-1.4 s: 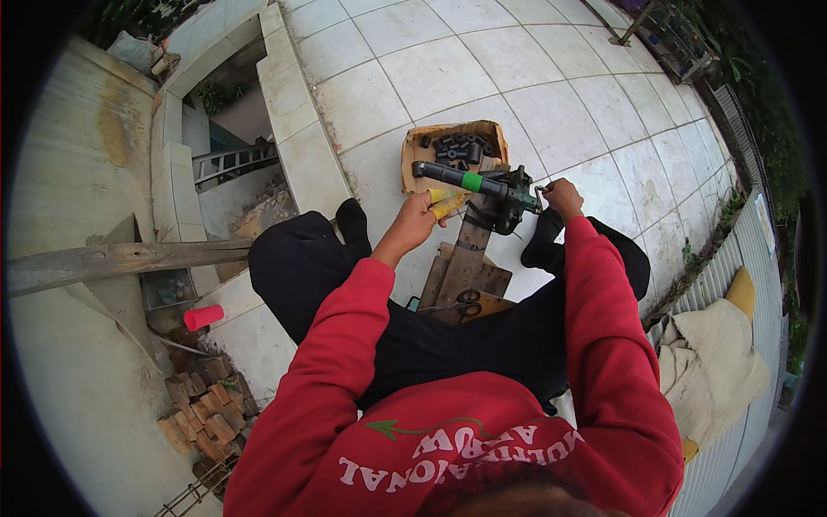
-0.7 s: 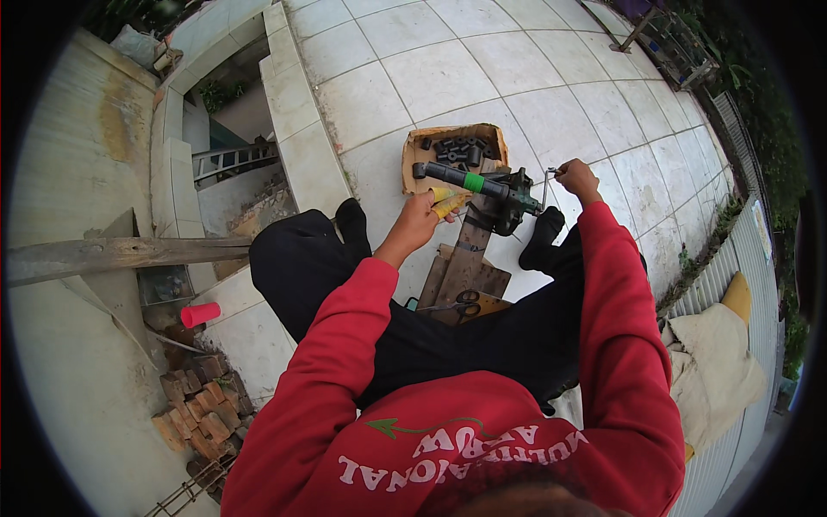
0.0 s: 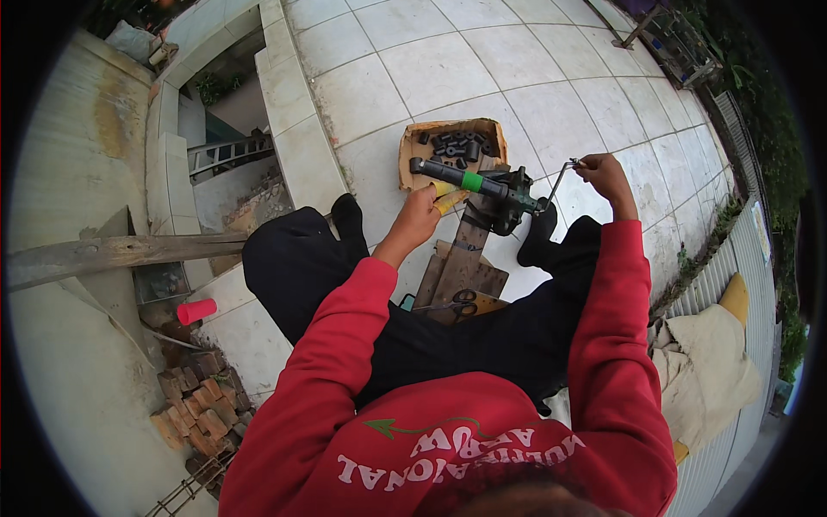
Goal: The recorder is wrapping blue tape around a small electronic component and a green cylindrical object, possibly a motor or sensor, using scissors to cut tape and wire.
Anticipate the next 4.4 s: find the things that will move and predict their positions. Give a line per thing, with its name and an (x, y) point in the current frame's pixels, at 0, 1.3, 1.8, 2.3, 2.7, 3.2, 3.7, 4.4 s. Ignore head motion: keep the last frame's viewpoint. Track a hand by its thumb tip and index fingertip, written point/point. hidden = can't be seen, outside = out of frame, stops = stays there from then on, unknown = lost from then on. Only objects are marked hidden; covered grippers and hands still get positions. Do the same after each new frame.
metal crank handle of the coil winder: (558, 182) (528, 246) (534, 215) (554, 181) (560, 212) (531, 242) (545, 190) (545, 243)
right hand: (577, 172)/(578, 169) (527, 287)/(530, 283) (531, 222)/(534, 221) (570, 169)/(573, 168) (596, 227)/(590, 226) (531, 280)/(532, 282) (552, 181)/(556, 182) (569, 280)/(565, 279)

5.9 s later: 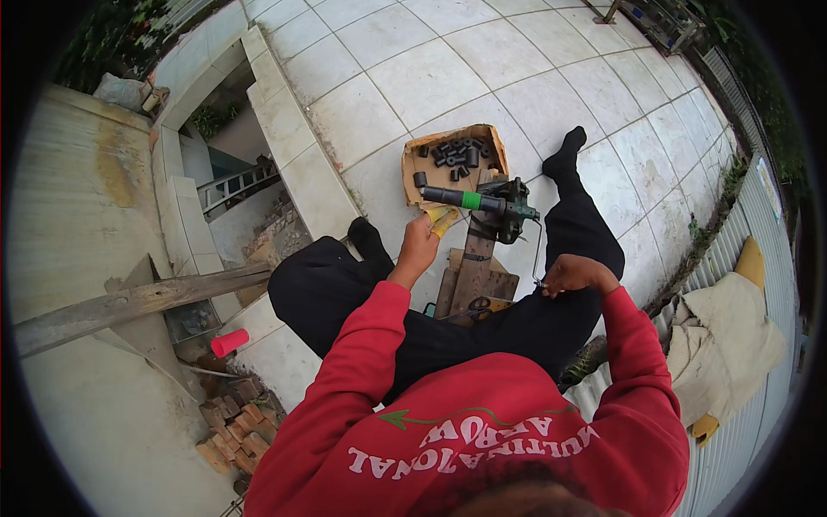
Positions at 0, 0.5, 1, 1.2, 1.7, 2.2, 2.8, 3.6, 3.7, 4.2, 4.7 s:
metal crank handle of the coil winder: (538, 252) (537, 213) (556, 209) (548, 247) (532, 228) (552, 197) (533, 252) (552, 197) (556, 202) (539, 256) (540, 216)
left hand: (434, 228)/(443, 214) (443, 237)/(451, 226) (443, 241)/(447, 228) (442, 238)/(444, 224) (438, 241)/(443, 226) (438, 240)/(444, 226) (453, 232)/(455, 225) (450, 228)/(453, 221) stops
right hand: (548, 292)/(546, 290) (540, 203)/(543, 203) (586, 210)/(584, 207) (571, 280)/(563, 279) (532, 229)/(531, 226) (578, 181)/(575, 174) (537, 285)/(532, 283) (572, 177)/(568, 172) (582, 191)/(576, 187) (545, 293)/(540, 294) (540, 206)/(541, 203)

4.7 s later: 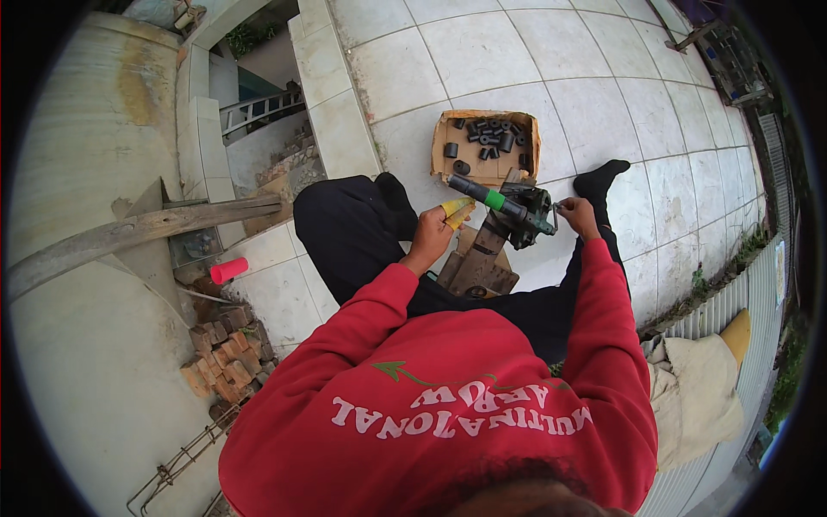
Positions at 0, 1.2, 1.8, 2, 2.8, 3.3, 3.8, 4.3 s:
metal crank handle of the coil winder: (556, 218) (542, 257) (555, 215) (565, 207) (550, 260) (548, 230) (572, 209) (551, 260)
right hand: (558, 210)/(560, 206) (534, 293)/(533, 292) (558, 206)/(560, 202) (576, 191)/(579, 185) (550, 301)/(547, 301) (542, 234)/(545, 232) (595, 194)/(596, 185) (561, 302)/(550, 299)

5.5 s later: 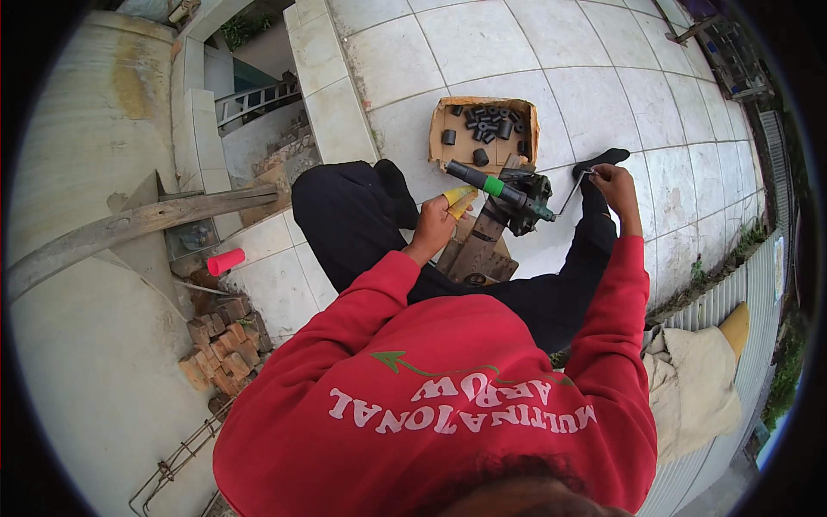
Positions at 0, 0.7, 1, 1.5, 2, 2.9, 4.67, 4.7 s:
metal crank handle of the coil winder: (571, 194) (550, 249) (542, 239) (556, 206) (575, 198) (538, 239) stops
right hand: (591, 177)/(593, 171) (552, 292)/(546, 290) (531, 267)/(532, 268) (557, 197)/(560, 194) (601, 185)/(603, 179) (530, 269)/(530, 265) (528, 274)/(529, 273) (528, 268)/(528, 267)

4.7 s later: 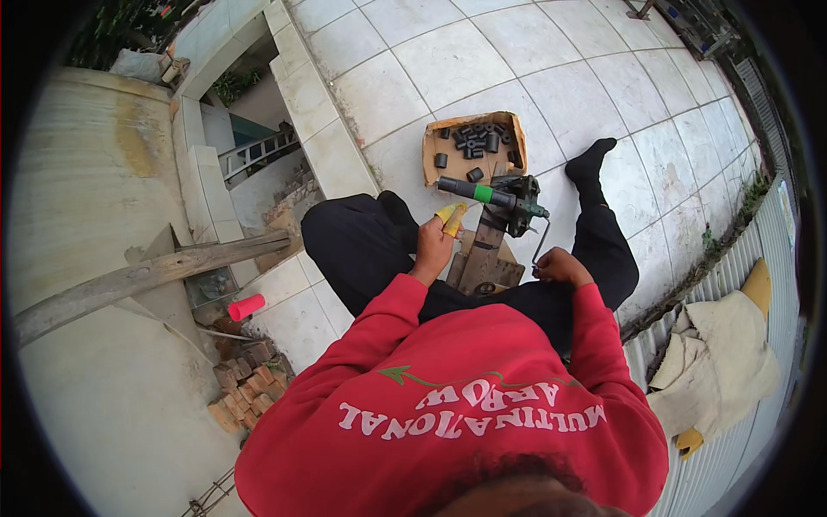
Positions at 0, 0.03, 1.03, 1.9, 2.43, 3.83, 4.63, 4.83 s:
metal crank handle of the coil winder: (541, 240) (541, 239) (564, 192) (542, 230) (555, 191) (543, 241) (559, 187) (566, 192)
right hand: (537, 277)/(538, 276) (536, 271)/(537, 270) (585, 175)/(586, 168) (536, 256)/(536, 252) (564, 174)/(563, 168) (539, 276)/(540, 273) (572, 167)/(573, 160) (586, 177)/(589, 169)

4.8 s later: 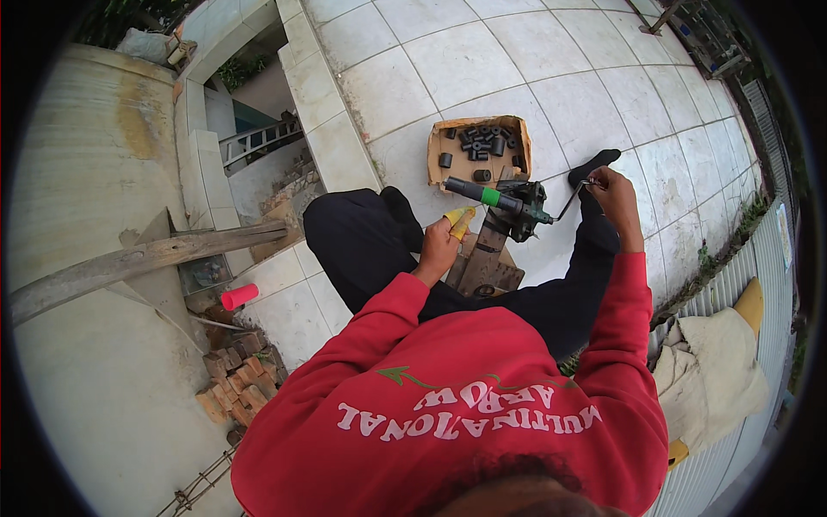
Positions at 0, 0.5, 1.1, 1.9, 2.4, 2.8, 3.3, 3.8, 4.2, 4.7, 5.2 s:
metal crank handle of the coil winder: (570, 200) (553, 249) (543, 228) (568, 202) (549, 251) (542, 238) (555, 201) (567, 196) (569, 216) (547, 252) (542, 232)
right hand: (591, 186)/(593, 179) (564, 286)/(559, 278) (536, 247)/(537, 238) (590, 185)/(591, 179) (557, 287)/(556, 286) (534, 262)/(536, 259) (562, 187)/(564, 181) (585, 176)/(588, 169) (591, 218)/(593, 209) (549, 291)/(549, 286) (534, 253)/(537, 246)

